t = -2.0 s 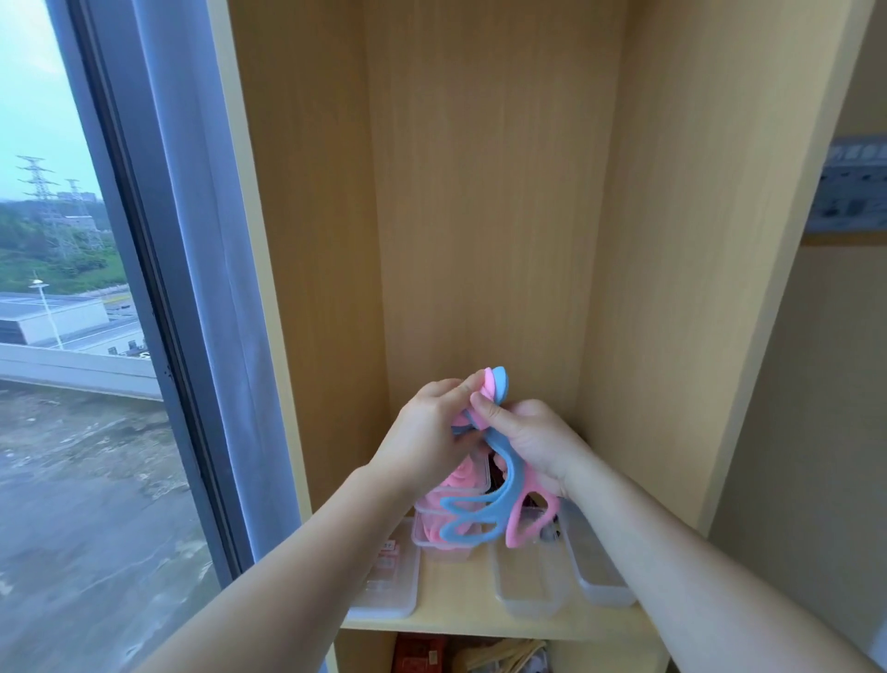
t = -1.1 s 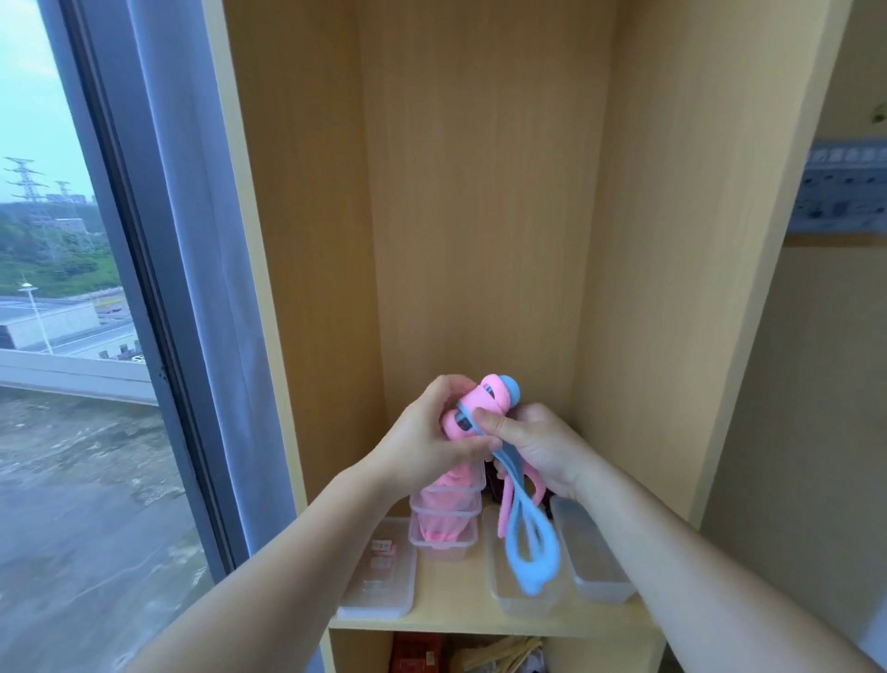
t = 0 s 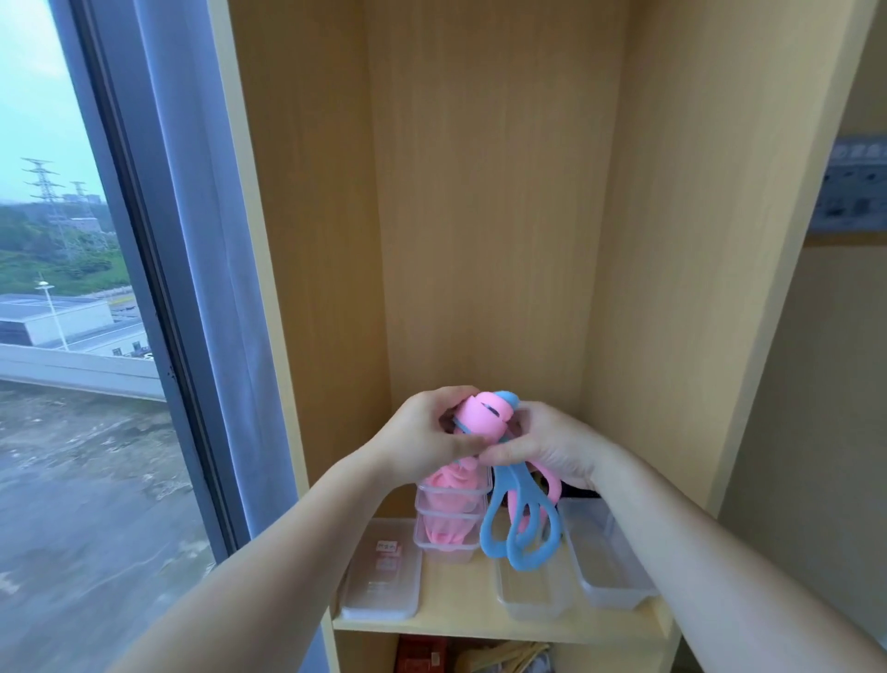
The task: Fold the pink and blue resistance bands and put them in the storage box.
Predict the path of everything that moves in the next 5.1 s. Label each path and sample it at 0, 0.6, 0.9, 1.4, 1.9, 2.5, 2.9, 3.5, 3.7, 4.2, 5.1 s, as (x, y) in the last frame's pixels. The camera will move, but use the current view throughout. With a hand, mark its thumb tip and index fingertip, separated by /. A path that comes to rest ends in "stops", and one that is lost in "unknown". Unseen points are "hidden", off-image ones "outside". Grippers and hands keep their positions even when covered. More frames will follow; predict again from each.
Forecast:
pink and blue resistance bands: (504, 461) (510, 465) (517, 459) (502, 460) (502, 450) (484, 437) (486, 443) (511, 471) (506, 483) (539, 503) (573, 525)
left hand: (489, 441)/(491, 402) (478, 438)/(482, 424) (492, 443)/(489, 392) (494, 455)/(488, 418) (502, 463)/(498, 430) (502, 449)/(465, 434) (504, 458)/(476, 431) (507, 483)/(494, 457) (511, 492)/(491, 468) (549, 485)/(524, 490) (592, 540)/(581, 521)
right hand: (474, 461)/(466, 441) (493, 476)/(482, 449) (486, 427)/(491, 434) (507, 483)/(477, 441) (503, 433)/(485, 420) (508, 454)/(483, 440) (500, 448)/(479, 428) (508, 452)/(502, 437) (496, 489)/(490, 452) (542, 528)/(537, 468) (583, 537)/(567, 510)

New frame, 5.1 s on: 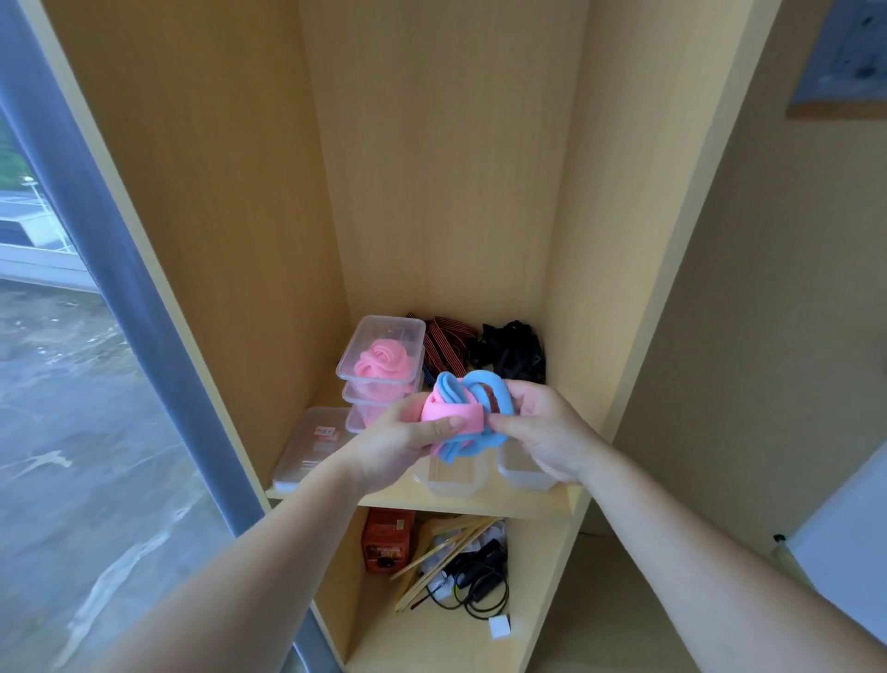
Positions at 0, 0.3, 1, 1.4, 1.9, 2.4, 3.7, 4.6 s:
pink and blue resistance bands: (466, 411) (473, 404) (455, 421) (452, 425) (452, 448) (447, 453) stops
clear plastic lid with label: (313, 445) (313, 445) (313, 445) (313, 445) (313, 445) (313, 445) (310, 442) (296, 425)
left hand: (472, 424)/(478, 408) (485, 418)/(471, 399) (467, 427)/(450, 435) (465, 427)/(444, 427) (445, 455)/(444, 443) (440, 457)/(440, 446) (262, 499)/(271, 502) (275, 454)/(285, 445)
right hand: (478, 423)/(467, 397) (490, 425)/(478, 394) (481, 433)/(454, 423) (464, 419)/(440, 410) (460, 433)/(446, 433) (448, 440)/(444, 430) (326, 475)/(330, 480) (322, 451)/(329, 454)

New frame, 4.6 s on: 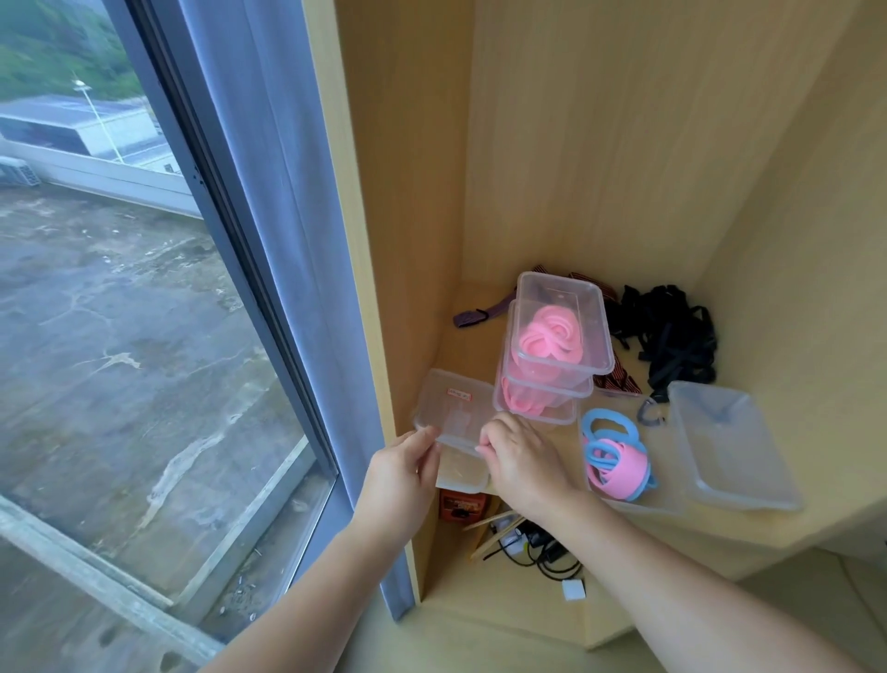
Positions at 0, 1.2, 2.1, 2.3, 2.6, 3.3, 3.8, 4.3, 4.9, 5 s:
clear plastic lid with label: (456, 409) (464, 401) (533, 306) (597, 331) (671, 385) (622, 449) stops
left hand: (434, 443)/(441, 431) (443, 447)/(446, 403) (506, 397)/(519, 386) (584, 417)/(579, 384) (685, 459)/(651, 405) (648, 507)/(622, 483) (592, 510)/(623, 484) (642, 527)/(650, 492) (641, 542)/(677, 512) (630, 533)/(673, 510)
right hand: (480, 439)/(487, 444) (488, 441)/(495, 442) (574, 261)/(574, 220) (635, 258)/(624, 232) (684, 308)/(666, 292) (607, 392)/(589, 379) (603, 422)/(587, 372) (592, 398)/(586, 375) stops

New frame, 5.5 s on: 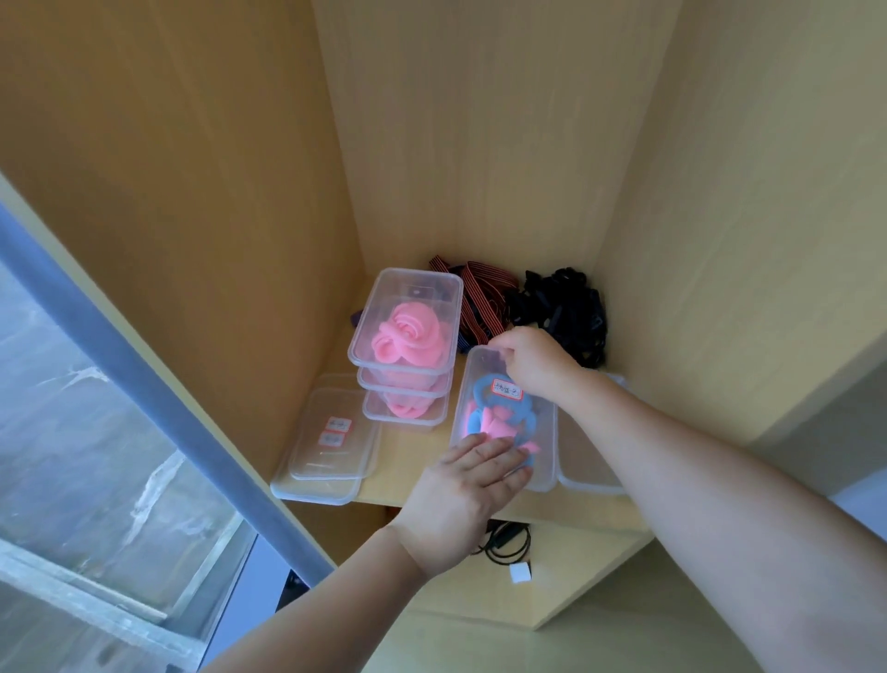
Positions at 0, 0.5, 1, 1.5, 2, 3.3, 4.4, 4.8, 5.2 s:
pink and blue resistance bands: (499, 416) (493, 310) (409, 305) (397, 308) (390, 316) (357, 237) (389, 221) (368, 225) (368, 225)
clear plastic storage box: (504, 422) (499, 311) (406, 301) (393, 298) (391, 305) (361, 223) (372, 213) (359, 210) (359, 210)
clear plastic lid with label: (504, 415) (494, 302) (398, 292) (388, 289) (385, 292) (358, 212) (369, 203) (357, 202) (357, 202)
stack of clear boxes with pink bands: (407, 343) (407, 343) (407, 343) (407, 343) (374, 373) (362, 270) (376, 260) (365, 272) (365, 272)
bunch of red, blue and purple striped straps: (481, 296) (481, 296) (481, 296) (481, 296) (481, 296) (481, 296) (481, 296) (456, 271) (479, 304)
left hand: (483, 489)/(526, 472) (469, 369)/(522, 355) (383, 351)/(425, 324) (393, 344)/(391, 320) (380, 389)/(357, 394) (356, 250)/(372, 285) (384, 217)/(390, 202) (367, 233)/(371, 230) (370, 232)/(373, 232)
right hand: (521, 360)/(506, 373) (509, 231)/(490, 243) (422, 239)/(408, 249) (402, 278)/(389, 264) (374, 341)/(396, 269) (347, 236)/(349, 210) (429, 221)/(413, 202) (416, 293)/(413, 269) (458, 307)/(461, 305)

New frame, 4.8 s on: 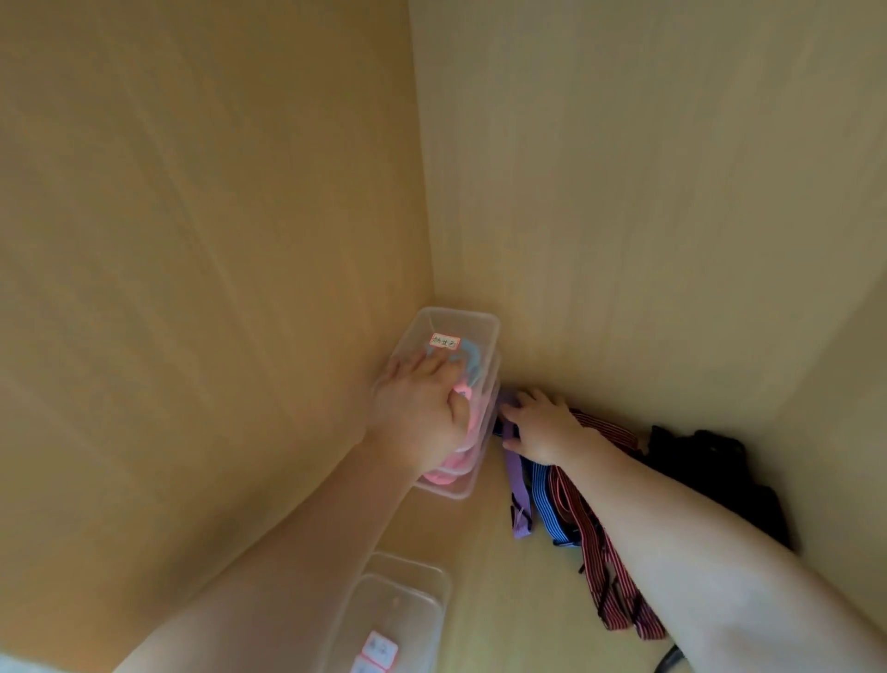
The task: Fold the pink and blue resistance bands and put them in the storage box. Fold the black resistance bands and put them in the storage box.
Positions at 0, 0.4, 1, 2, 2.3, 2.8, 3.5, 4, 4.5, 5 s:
bunch of red, blue and purple striped straps: (571, 502) (595, 514) (607, 535) (604, 588) (612, 534) (588, 499) (561, 490) (571, 485) stops
left hand: (448, 396)/(454, 380) (452, 393)/(456, 381) (474, 394)/(465, 374) (431, 497)/(448, 449) (524, 603)/(547, 542) (518, 593)/(537, 530) (516, 616)/(539, 562) outside outside outside
right hand: (501, 439)/(500, 402) (553, 462)/(557, 454) (551, 456)/(555, 443) (512, 436)/(508, 370) (604, 528)/(638, 468) (554, 551)/(580, 486) (630, 593)/(634, 541) outside outside outside

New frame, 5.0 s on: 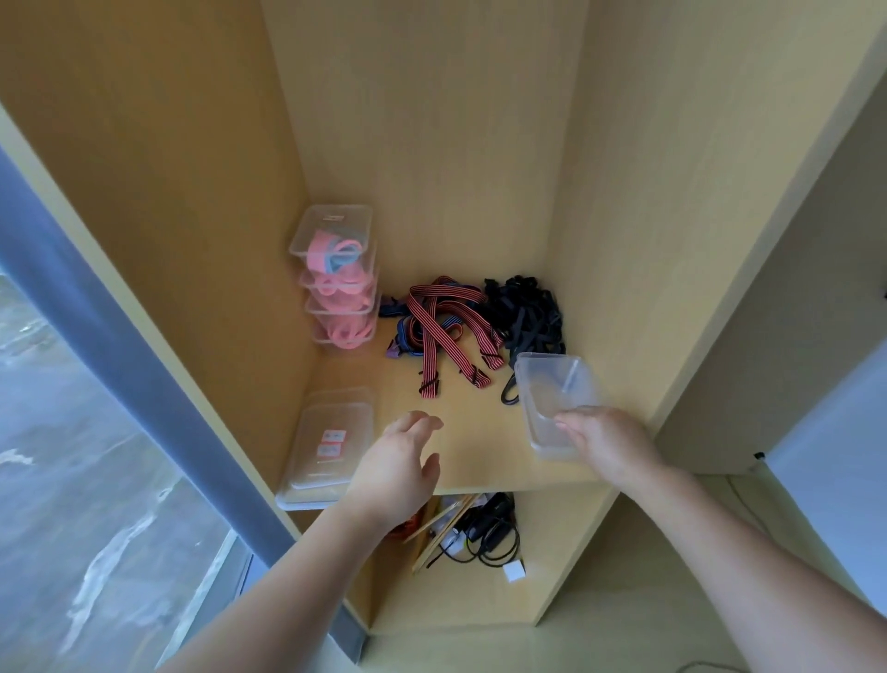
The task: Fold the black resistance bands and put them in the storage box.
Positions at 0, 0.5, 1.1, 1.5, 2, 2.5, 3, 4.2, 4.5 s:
clear plastic storage box: (559, 402) (470, 398) (435, 422) (437, 409) (437, 409) (437, 409) (437, 409) hidden hidden
black resistance band with hooks: (527, 318) (527, 318) (527, 318) (527, 318) (527, 318) (516, 313) (505, 269) (461, 143) (494, 158)
left hand: (435, 450)/(442, 417) (433, 404)/(446, 384) (394, 433)/(406, 435) (400, 404)/(415, 399) (431, 377)/(445, 375) (439, 322)/(452, 315) (476, 189)/(485, 190) outside outside/(388, 25)
right hand: (567, 426)/(557, 417) (491, 475)/(473, 461) (453, 430)/(463, 407) (482, 394)/(487, 389) (512, 382)/(507, 394) (504, 305)/(490, 303) (481, 169)/(475, 155) (424, 30)/(420, 18) (425, 32)/(414, 18)

